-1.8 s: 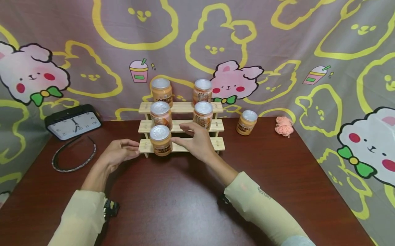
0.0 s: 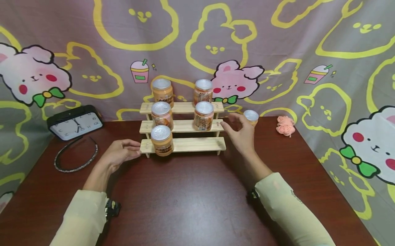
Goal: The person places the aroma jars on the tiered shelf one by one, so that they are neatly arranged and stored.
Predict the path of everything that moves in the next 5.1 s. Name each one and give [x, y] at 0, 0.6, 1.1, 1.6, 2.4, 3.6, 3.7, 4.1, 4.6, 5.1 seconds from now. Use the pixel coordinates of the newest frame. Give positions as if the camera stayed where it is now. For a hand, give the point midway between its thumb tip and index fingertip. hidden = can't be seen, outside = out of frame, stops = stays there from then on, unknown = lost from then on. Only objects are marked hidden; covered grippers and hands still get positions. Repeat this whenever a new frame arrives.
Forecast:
orange aroma jar with silver lid: [249, 121] [249, 121] [249, 121] [249, 121] [247, 123] [248, 122] [248, 122] [247, 122] [244, 122] [241, 123]
right hand: [226, 119] [244, 113] [251, 113] [252, 114] [250, 114] [250, 113] [250, 113] [249, 112] [246, 112] [242, 112]

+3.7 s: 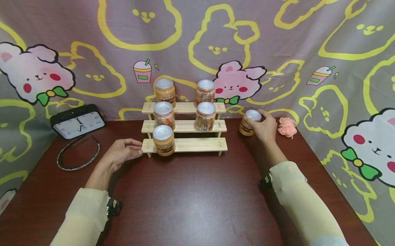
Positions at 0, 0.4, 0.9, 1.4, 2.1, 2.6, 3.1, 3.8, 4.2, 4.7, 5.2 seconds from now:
orange aroma jar with silver lid: [250, 123] [249, 123] [246, 122] [243, 124] [236, 125] [228, 128] [221, 130] [213, 134] [209, 138] [205, 139] [204, 139]
right hand: [252, 113] [251, 113] [248, 113] [244, 113] [237, 115] [229, 118] [221, 121] [211, 128] [207, 129] [203, 132] [201, 132]

